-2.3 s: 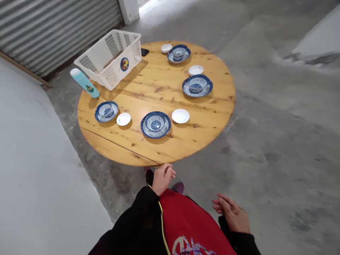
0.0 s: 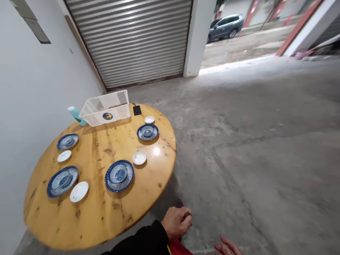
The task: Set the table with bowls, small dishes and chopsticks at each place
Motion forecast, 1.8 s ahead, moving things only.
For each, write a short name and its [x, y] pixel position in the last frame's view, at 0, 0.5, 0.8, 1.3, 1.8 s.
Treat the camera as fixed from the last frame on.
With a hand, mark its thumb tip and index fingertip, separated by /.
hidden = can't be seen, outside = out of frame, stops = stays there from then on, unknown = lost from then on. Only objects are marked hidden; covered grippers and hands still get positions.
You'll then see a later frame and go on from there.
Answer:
left hand: [188, 219]/[194, 221] [208, 167]/[212, 168] [204, 143]/[207, 144] [202, 123]/[204, 124] [183, 112]/[184, 112]

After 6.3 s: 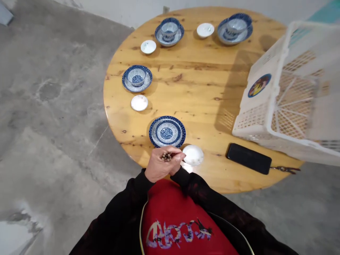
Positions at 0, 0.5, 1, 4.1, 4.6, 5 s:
bundle of wooden chopsticks: [167, 157] [166, 165] [153, 140] [160, 175] [163, 168] [166, 165]
left hand: [190, 155]/[184, 158] [179, 162]/[177, 161] [168, 144]/[164, 147] unknown

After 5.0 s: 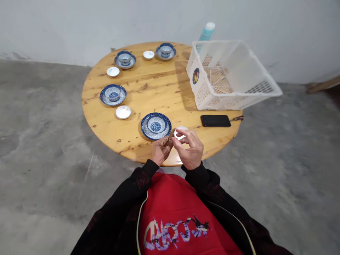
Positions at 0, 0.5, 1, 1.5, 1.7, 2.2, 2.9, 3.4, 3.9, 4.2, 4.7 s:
bundle of wooden chopsticks: [169, 141] [167, 140] [168, 140] [164, 139] [165, 138] [164, 135] [161, 138] [162, 146] [161, 147] [165, 148] [165, 144]
pair of wooden chopsticks: hidden hidden [185, 123] [178, 123] [186, 121] [267, 89] [203, 117] [197, 124] [196, 127] [197, 127] [199, 123]
left hand: [176, 141]/[172, 147] [177, 140]/[169, 146] [178, 141]/[173, 145] [176, 139]/[172, 141] [176, 137]/[173, 140] [173, 133]/[173, 133] [172, 142]/[170, 137] [172, 149]/[169, 154] [172, 151]/[169, 155] [174, 151]/[170, 156] [175, 147]/[171, 151]
right hand: [174, 138]/[174, 133] [173, 132]/[172, 134] [191, 108]/[189, 113] [185, 105]/[184, 112] [201, 100]/[198, 106] [335, 59]/[321, 60] [257, 82]/[246, 88] [234, 88]/[226, 95] [234, 89]/[226, 97] [231, 92]/[225, 98] [229, 91]/[226, 98]

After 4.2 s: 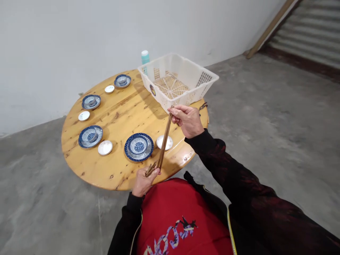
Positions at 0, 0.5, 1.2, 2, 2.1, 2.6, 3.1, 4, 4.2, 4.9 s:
bundle of wooden chopsticks: [151, 170] [149, 166] [153, 157] [164, 156] [164, 156] [165, 152] [164, 152] [161, 152] [162, 152] [159, 151]
left hand: [160, 169]/[160, 174] [158, 166]/[158, 169] [163, 160]/[161, 165] [172, 160]/[170, 165] [172, 159]/[170, 164] [174, 156]/[173, 160] [173, 156]/[171, 161] [167, 154]/[165, 153] [168, 154]/[168, 153] [165, 153]/[164, 153]
right hand: [168, 109]/[170, 113] [169, 108]/[172, 111] [168, 110]/[170, 112] [157, 126]/[160, 126] [157, 126]/[160, 126] [158, 126]/[160, 126] [157, 125]/[161, 127] [174, 148]/[173, 152] [174, 154]/[172, 157] [176, 152]/[174, 154]

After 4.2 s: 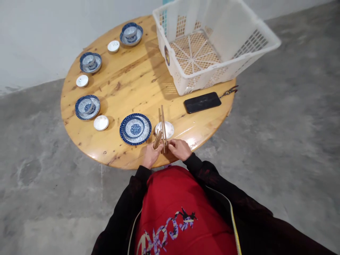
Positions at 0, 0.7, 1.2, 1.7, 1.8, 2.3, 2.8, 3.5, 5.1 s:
bundle of wooden chopsticks: [157, 140] [154, 139] [136, 161] [85, 187] [74, 193] [29, 189] [44, 149] [55, 137] [67, 127]
left hand: [163, 144]/[163, 143] [160, 144]/[159, 142] [145, 155]/[148, 160] [90, 184]/[103, 184] [77, 192]/[92, 190] [37, 187]/[60, 182] [59, 148]/[72, 150] [65, 141]/[76, 142] [67, 128]/[73, 132]
right hand: [170, 145]/[168, 147] [173, 143]/[170, 145] [148, 152]/[145, 153] [83, 182]/[86, 181] [66, 190]/[72, 188] [11, 188]/[11, 189] [24, 147]/[26, 148] [44, 134]/[38, 132] [56, 94]/[51, 93]

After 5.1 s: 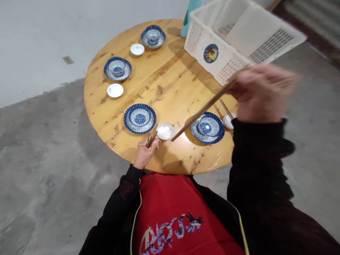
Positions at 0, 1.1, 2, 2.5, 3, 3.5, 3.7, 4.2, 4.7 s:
bundle of wooden chopsticks: [151, 140] [154, 145] [147, 143] [139, 154] [143, 171] [110, 175] [89, 177] [74, 165] [74, 115]
pair of wooden chopsticks: [205, 109] [163, 132] stops
left hand: [159, 139]/[160, 144] [160, 148]/[160, 153] [153, 145]/[153, 151] [148, 149]/[151, 153] [151, 163]/[153, 164] [118, 167]/[126, 172] [97, 173]/[105, 177] [81, 167]/[86, 172] [85, 119]/[87, 122]
right hand: [237, 78]/[239, 77] [168, 113]/[172, 114] unknown

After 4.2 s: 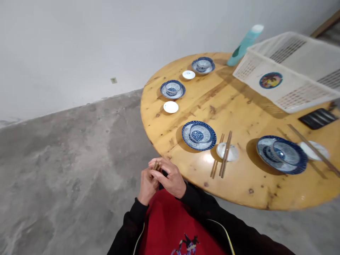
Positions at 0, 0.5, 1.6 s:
bundle of wooden chopsticks: [157, 167] [159, 119] [163, 98]
left hand: [163, 171]/[159, 178] [164, 124]/[162, 127] [163, 100]/[166, 110]
right hand: [153, 171]/[150, 170] [160, 110]/[155, 113] [160, 93]/[158, 93]

